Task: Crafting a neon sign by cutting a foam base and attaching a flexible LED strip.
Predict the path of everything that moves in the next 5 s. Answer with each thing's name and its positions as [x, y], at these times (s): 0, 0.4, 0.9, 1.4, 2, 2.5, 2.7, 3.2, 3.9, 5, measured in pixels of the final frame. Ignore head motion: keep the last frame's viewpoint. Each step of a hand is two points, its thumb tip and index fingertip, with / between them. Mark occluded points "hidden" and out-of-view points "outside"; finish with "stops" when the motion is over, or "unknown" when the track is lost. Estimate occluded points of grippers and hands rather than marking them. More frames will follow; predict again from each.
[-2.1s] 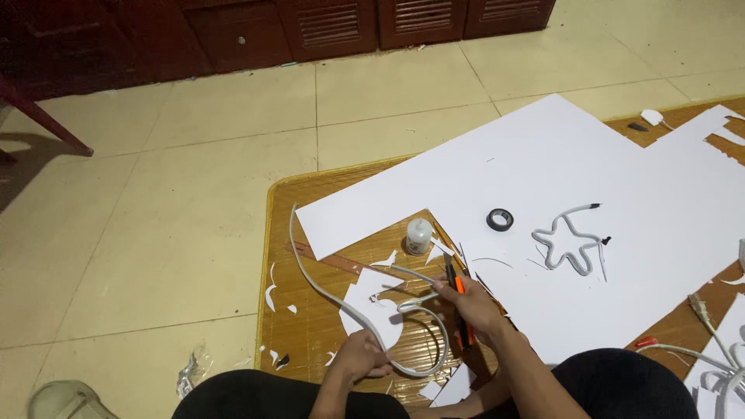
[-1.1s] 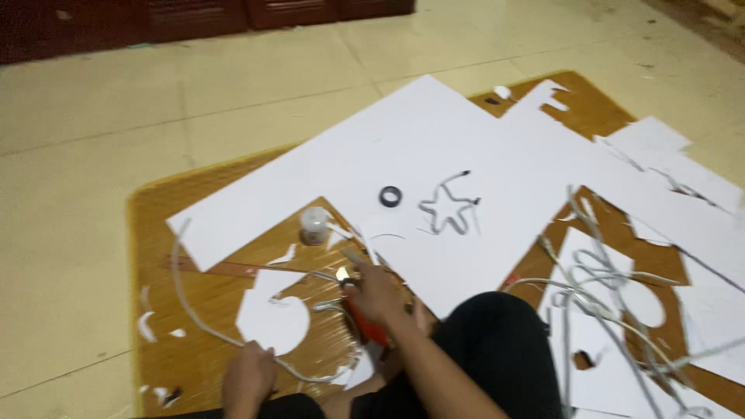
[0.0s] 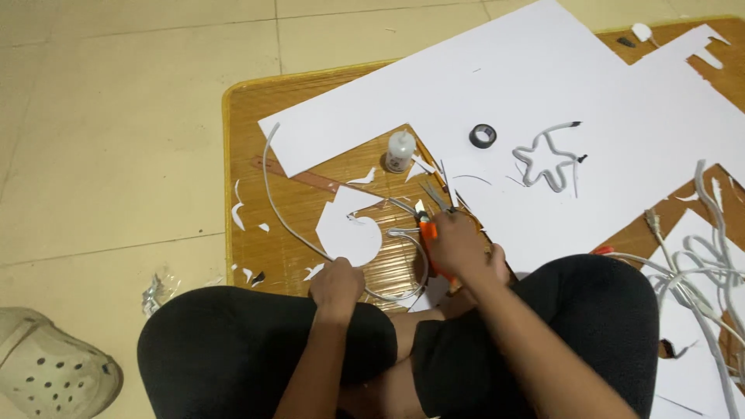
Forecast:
white flexible LED strip: [364, 291] [361, 288] [357, 279] [353, 272] [352, 263] [349, 249] [349, 248] [349, 240] [349, 243] [352, 251]
orange utility knife: [433, 242] [433, 242] [433, 242] [433, 242] [426, 227] [390, 246] [379, 246] [370, 255] stops
small rounded white foam cutout: [348, 228] [348, 228] [348, 228] [348, 228] [348, 228] [348, 228] [353, 217] stops
left hand: [353, 274]/[345, 282] [349, 279]/[345, 281] [343, 260]/[340, 261] [340, 250]/[335, 253] [343, 246]/[340, 251] [341, 227]/[341, 222] [344, 220]/[342, 214] [353, 208]/[338, 220] [346, 219]/[337, 221] [345, 221]/[336, 224]
right hand: [435, 243]/[434, 226] [437, 228]/[447, 213] [450, 217]/[459, 218] [453, 229]/[464, 222] [427, 244]/[432, 237] [394, 263]/[389, 239] [380, 264]/[373, 235] [372, 271]/[367, 248] [369, 248]/[363, 246] [380, 268]/[369, 251]

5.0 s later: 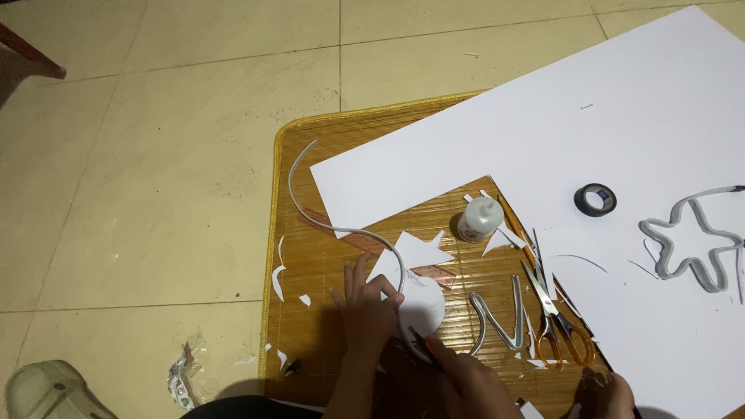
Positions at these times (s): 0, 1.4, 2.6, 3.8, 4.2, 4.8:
orange utility knife: [431, 353] [424, 355] [422, 344] [418, 357] [415, 354] [422, 347]
right hand: [442, 378]/[429, 347] [430, 376]/[418, 348] [430, 369]/[421, 339] [430, 383]/[408, 338] [428, 389]/[411, 342] [428, 378]/[422, 337]

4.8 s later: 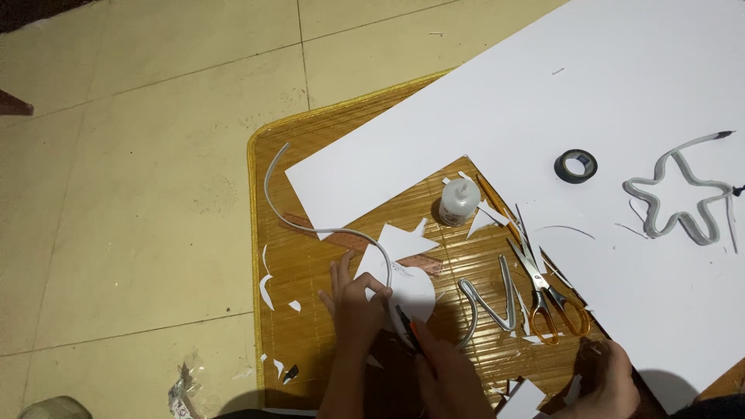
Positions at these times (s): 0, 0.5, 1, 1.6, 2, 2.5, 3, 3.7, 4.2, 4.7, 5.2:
white flexible LED strip: [399, 332] [399, 331] [401, 331] [403, 330] [405, 332] [400, 344] [397, 379] [410, 392] [513, 413] outside outside
orange utility knife: [416, 336] [413, 340] [408, 338] [416, 340] [437, 330] [467, 300] [533, 286] [573, 329] stops
left hand: [393, 294]/[382, 301] [391, 295]/[384, 301] [392, 295]/[385, 302] [393, 290]/[384, 300] [393, 289]/[384, 299] [378, 305]/[373, 305] [375, 358]/[373, 339] [389, 331]/[398, 346] [424, 400]/[426, 395] outside outside
right hand: [424, 366]/[414, 326] [419, 369]/[411, 326] [419, 374]/[406, 327] [434, 375]/[413, 332] [445, 351]/[434, 316] [473, 326]/[475, 283] [532, 318]/[540, 279] [496, 292]/[476, 281] [585, 329]/[538, 316] [732, 393]/[623, 358] outside/[710, 331]

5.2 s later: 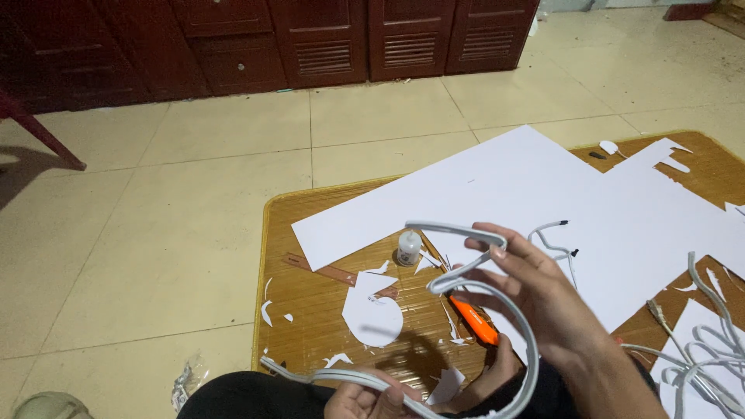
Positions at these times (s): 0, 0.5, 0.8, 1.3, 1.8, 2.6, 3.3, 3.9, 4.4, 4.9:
white flexible LED strip: [518, 390] [532, 357] [499, 371] [468, 369] [382, 353] [373, 348] [370, 345] [369, 348] [374, 349] [377, 355]
orange utility knife: [473, 319] [473, 319] [473, 319] [473, 319] [473, 319] [461, 312] [431, 340] [426, 362] [429, 357] [432, 356]
small rounded white foam cutout: [372, 310] [372, 310] [372, 310] [372, 310] [372, 310] [372, 310] [372, 310] [361, 316] [354, 321] [354, 330]
left hand: [396, 388]/[394, 384] [416, 403]/[422, 401] [382, 379]/[386, 380] [346, 331]/[358, 344] [351, 295]/[357, 306] [378, 307]/[382, 281] [370, 289]/[374, 285] [393, 307]/[391, 298] [395, 302]/[390, 294] [394, 307]/[391, 301]
right hand: [495, 252]/[472, 229] [528, 296]/[500, 269] [506, 309]/[488, 287] [490, 327]/[487, 307] [453, 282]/[454, 274] [464, 319]/[465, 304] [427, 338]/[426, 314] [427, 369]/[416, 336] [415, 355]/[416, 333] [422, 364]/[419, 334]

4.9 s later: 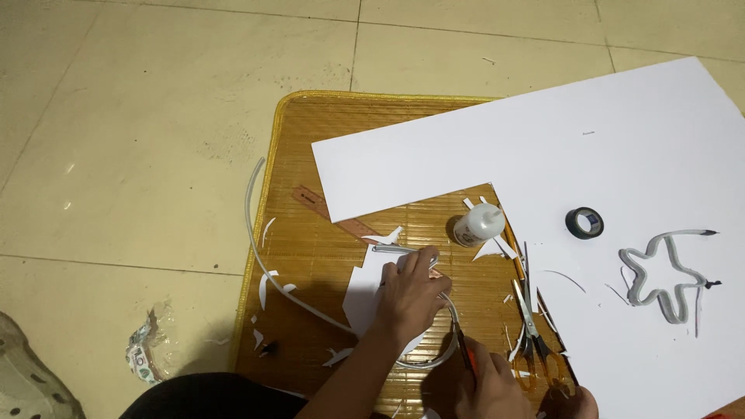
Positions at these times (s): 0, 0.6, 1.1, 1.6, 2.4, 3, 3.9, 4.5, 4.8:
orange utility knife: [469, 356] [465, 358] [463, 356] [464, 355] [458, 357] [467, 357] [461, 353] [500, 356] [470, 338]
small rounded white foam cutout: [380, 301] [380, 301] [380, 301] [380, 301] [380, 301] [380, 301] [380, 301] [380, 301] [396, 302]
left hand: [443, 303]/[441, 293] [446, 310]/[447, 301] [448, 316]/[444, 310] [447, 314]/[442, 311] [443, 310]/[441, 311] [445, 309]/[441, 309] [439, 306]/[439, 306] [429, 319]/[452, 307] [421, 299]/[423, 273]
right hand: [463, 383]/[466, 340] [462, 377]/[465, 342] [456, 396]/[463, 346] [462, 376]/[463, 345] [447, 399]/[455, 349] [456, 389]/[463, 346] [446, 379]/[458, 351] [502, 381]/[504, 337] [477, 349]/[473, 329]

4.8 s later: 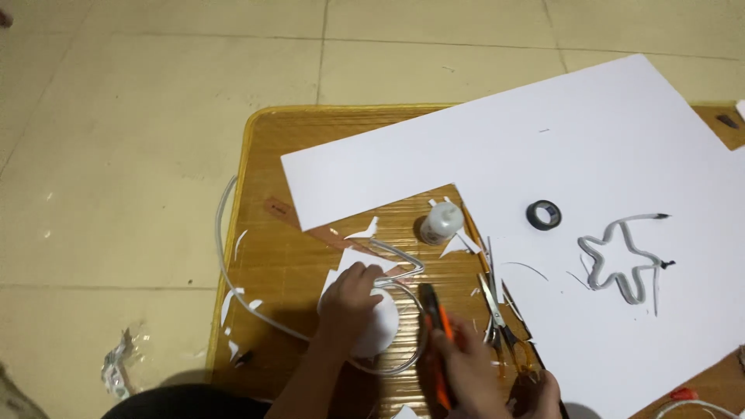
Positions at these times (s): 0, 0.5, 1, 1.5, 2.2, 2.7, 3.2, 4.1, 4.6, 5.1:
white flexible LED strip: [377, 371] [356, 385] [356, 382] [359, 382] [359, 382] [359, 384] [358, 384] [357, 381] [396, 366] [395, 370]
orange utility knife: [439, 332] [424, 353] [434, 321] [423, 311] [417, 304] [420, 309] [426, 313] [423, 318] [418, 317] [418, 321]
left hand: [381, 297]/[379, 273] [380, 304]/[386, 286] [392, 299]/[392, 291] stops
right hand: [439, 340]/[436, 322] [417, 368]/[423, 346] [433, 346]/[425, 319] [434, 334]/[425, 311] [445, 329]/[424, 297] [440, 334]/[427, 303] [452, 336]/[431, 306] [426, 341]/[421, 310] [422, 332]/[417, 319] [426, 349]/[418, 318]

